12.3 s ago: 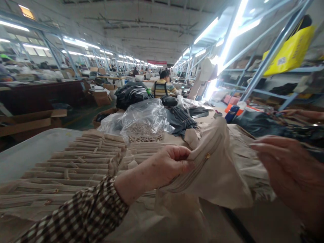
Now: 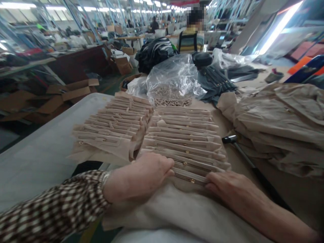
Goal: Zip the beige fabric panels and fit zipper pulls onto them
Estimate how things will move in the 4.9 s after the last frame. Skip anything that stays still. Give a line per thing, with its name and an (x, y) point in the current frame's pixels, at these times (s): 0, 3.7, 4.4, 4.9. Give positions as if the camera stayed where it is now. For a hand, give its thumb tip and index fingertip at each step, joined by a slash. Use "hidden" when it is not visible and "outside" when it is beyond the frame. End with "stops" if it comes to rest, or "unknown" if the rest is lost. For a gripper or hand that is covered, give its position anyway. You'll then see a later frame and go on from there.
handful of beige zipper pulls: hidden (168, 96) (179, 100) (181, 100)
left hand: (171, 171)/(165, 175) (174, 84)/(172, 87) (185, 88)/(187, 96) (190, 83)/(190, 97)

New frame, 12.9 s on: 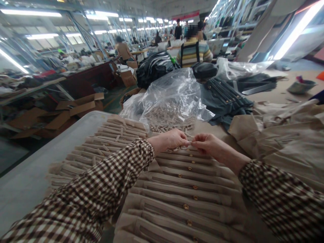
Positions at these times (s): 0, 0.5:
left hand: (189, 145)/(185, 148) (183, 149)/(180, 151)

